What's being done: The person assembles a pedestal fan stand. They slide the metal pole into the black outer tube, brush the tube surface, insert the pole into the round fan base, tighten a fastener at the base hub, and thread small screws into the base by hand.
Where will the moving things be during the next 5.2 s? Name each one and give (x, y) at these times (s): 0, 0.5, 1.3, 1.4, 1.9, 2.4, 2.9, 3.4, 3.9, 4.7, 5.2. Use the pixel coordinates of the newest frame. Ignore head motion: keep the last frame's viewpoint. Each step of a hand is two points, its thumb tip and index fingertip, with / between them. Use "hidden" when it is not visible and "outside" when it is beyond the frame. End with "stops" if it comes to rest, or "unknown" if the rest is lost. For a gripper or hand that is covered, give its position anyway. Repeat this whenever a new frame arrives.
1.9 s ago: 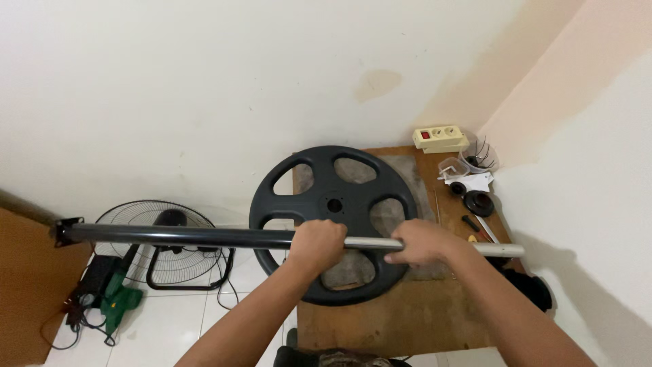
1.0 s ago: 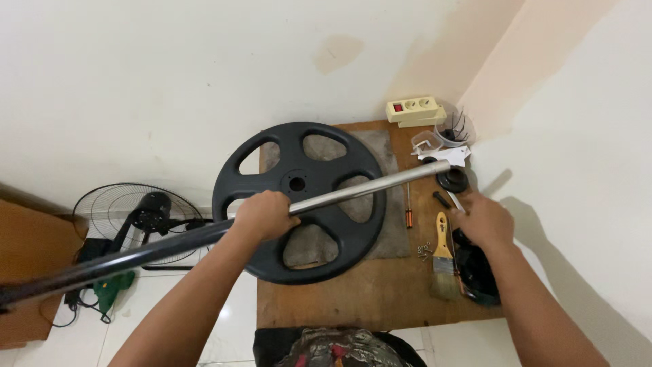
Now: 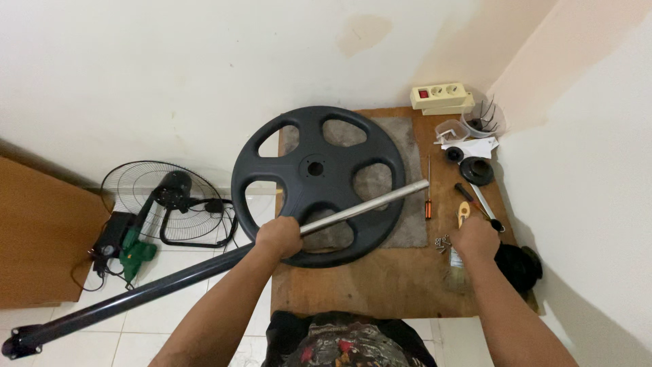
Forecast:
black and chrome telescopic fan pole: (248, 253) (231, 247) (220, 231) (217, 232) (222, 236) (217, 231) (217, 225) (208, 232) (219, 230) (220, 230) (214, 230)
paintbrush with yellow handle: (459, 245) (415, 181) (287, 164) (320, 152) (242, 180) (318, 158) (274, 185) (272, 193) (247, 197) (218, 209) (320, 204)
left hand: (296, 241)/(291, 238) (291, 229)/(280, 223) (286, 221)/(268, 219) (286, 221)/(266, 220) (282, 226)/(267, 224) (285, 225)/(265, 222) (278, 226)/(266, 213) (267, 234)/(255, 220) (276, 232)/(263, 215) (275, 237)/(261, 222) (266, 231)/(257, 225)
right hand: (454, 232)/(470, 224) (431, 177)/(433, 175) (323, 185)/(325, 185) (358, 168)/(366, 167) (277, 209)/(282, 205) (362, 169)/(367, 169) (322, 205)/(326, 202) (321, 214)/(325, 208) (290, 209)/(295, 207) (262, 224)/(264, 220) (364, 212)/(369, 207)

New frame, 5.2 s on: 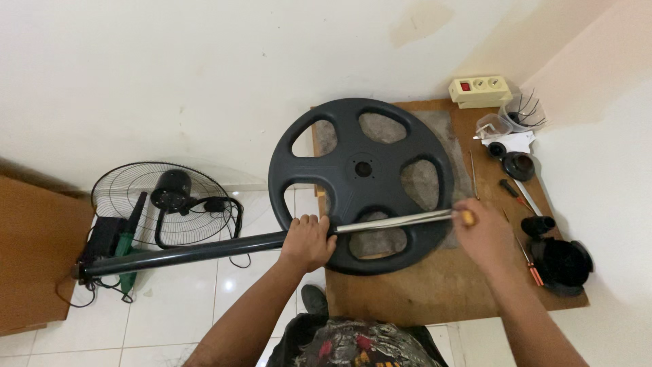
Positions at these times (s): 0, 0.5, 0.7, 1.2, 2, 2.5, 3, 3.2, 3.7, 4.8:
black and chrome telescopic fan pole: (273, 241) (269, 251) (270, 247) (272, 247) (263, 252) (320, 272) outside outside (134, 343) (67, 299)
paintbrush with yellow handle: (461, 217) (386, 221) (469, 203) (350, 242) (379, 235) (431, 284) outside outside outside outside
left hand: (334, 239)/(320, 231) (333, 246)/(320, 223) (332, 248)/(319, 227) (332, 247)/(319, 229) (335, 247)/(320, 223) (341, 227)/(343, 228) (221, 357)/(267, 339) outside/(211, 352) (40, 357)/(98, 322) (11, 287)/(66, 267)
right hand: (454, 214)/(458, 208) (381, 223)/(377, 219) (464, 201)/(465, 198) (346, 247)/(346, 240) (375, 243)/(372, 233) (435, 302)/(420, 289) outside/(448, 357) outside outside outside

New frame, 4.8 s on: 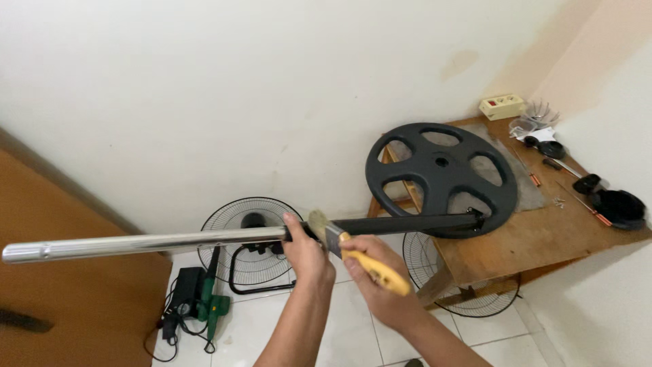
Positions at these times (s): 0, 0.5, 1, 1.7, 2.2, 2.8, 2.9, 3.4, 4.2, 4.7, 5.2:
black and chrome telescopic fan pole: (304, 231) (280, 234) (283, 230) (277, 231) (290, 213) (358, 168) (383, 158) (379, 156) (351, 143) (356, 148) (377, 164)
paintbrush with yellow handle: (354, 253) (494, 249) (373, 256) (408, 263) (450, 238) (486, 195) (475, 163) (582, 167) (552, 172) (588, 114) (476, 148)
left hand: (284, 215)/(293, 216) (234, 224)/(252, 219) (242, 233)/(266, 221) (218, 222)/(255, 229) (250, 193)/(279, 204) (313, 147)/(341, 149) (340, 141)/(364, 143) (328, 149)/(358, 142) (330, 131)/(357, 135) (377, 143)/(380, 146) (406, 161)/(401, 156)
right hand: (350, 262)/(347, 249) (490, 247)/(495, 238) (369, 264)/(367, 250) (400, 262)/(398, 252) (459, 231)/(450, 230) (489, 185)/(477, 186) (488, 156)/(473, 156) (573, 166)/(575, 166) (567, 163)/(554, 164) (589, 109)/(584, 107) (469, 153)/(471, 145)

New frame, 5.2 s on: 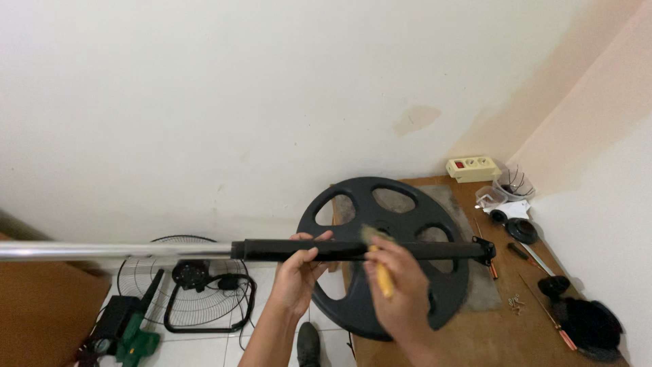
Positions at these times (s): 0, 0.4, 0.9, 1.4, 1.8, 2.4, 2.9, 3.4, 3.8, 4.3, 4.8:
black and chrome telescopic fan pole: (273, 250) (224, 269) (267, 254) (197, 213) (175, 176) (182, 172) (175, 160) (158, 174) (141, 194) (141, 238) (208, 314)
paintbrush with yellow handle: (378, 260) (498, 256) (343, 258) (378, 206) (301, 175) (311, 180) (291, 185) (298, 177) (397, 228) (470, 303) outside
left hand: (311, 249)/(308, 240) (258, 263)/(264, 250) (296, 245)/(305, 236) (211, 198)/(227, 199) (194, 171)/(199, 166) (198, 168)/(203, 167) (185, 160)/(194, 156) (159, 163)/(175, 168) (137, 177)/(155, 186) (135, 220)/(156, 232) (282, 331)/(292, 335)
right hand: (368, 266)/(372, 256) (492, 244)/(492, 239) (337, 257)/(335, 254) (370, 193)/(372, 195) (298, 162)/(299, 159) (307, 171)/(307, 170) (284, 181)/(287, 178) (300, 168)/(297, 168) (391, 219)/(398, 217) (475, 289)/(464, 282) outside

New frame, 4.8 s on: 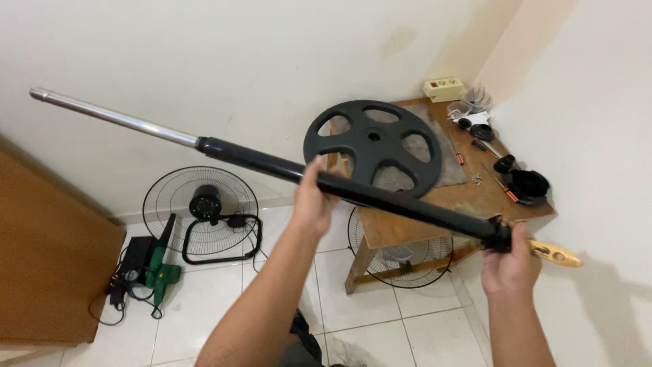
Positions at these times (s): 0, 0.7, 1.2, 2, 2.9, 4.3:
black and chrome telescopic fan pole: (260, 163) (336, 113) (367, 1) outside outside outside
paintbrush with yellow handle: (530, 248) (535, 196) (502, 153) (498, 142) (452, 134) (457, 139)
left hand: (317, 160)/(322, 170) (340, 171)/(345, 175) (342, 135)/(341, 139) (378, 104)/(376, 105) (379, 89)/(370, 85) (383, 112)/(369, 101)
right hand: (523, 225)/(519, 223) (536, 188)/(525, 187) (504, 153)/(496, 155) (495, 137)/(503, 143) (449, 143)/(446, 139) (380, 114)/(380, 106)

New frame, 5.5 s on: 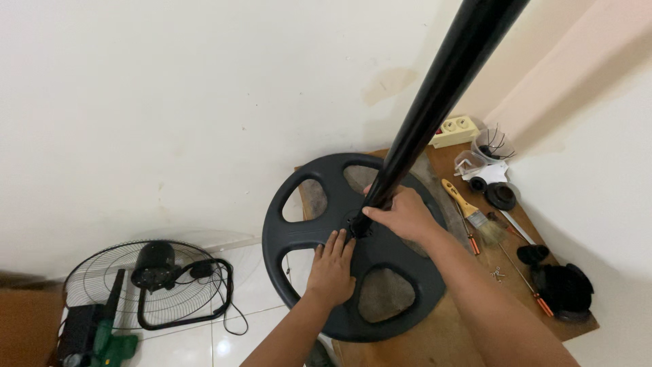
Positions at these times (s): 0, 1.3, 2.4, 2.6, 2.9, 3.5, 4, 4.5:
black and chrome telescopic fan pole: (458, 61) outside stops
small metal screw: hidden hidden (467, 285) (448, 288) (427, 292) (386, 301) (343, 302) hidden
left hand: (353, 278)/(351, 237) (447, 304)/(435, 282) (464, 274)/(465, 273) (442, 280)/(442, 278) (426, 289)/(424, 290) (385, 298)/(387, 298) (341, 305)/(345, 300) (272, 280)/(271, 294)
right hand: (366, 212)/(369, 194) (496, 277)/(496, 277) (480, 292)/(473, 285) (494, 274)/(491, 267) (485, 286)/(479, 277) (472, 278)/(469, 269) (434, 255)/(425, 250) (400, 226)/(398, 234)

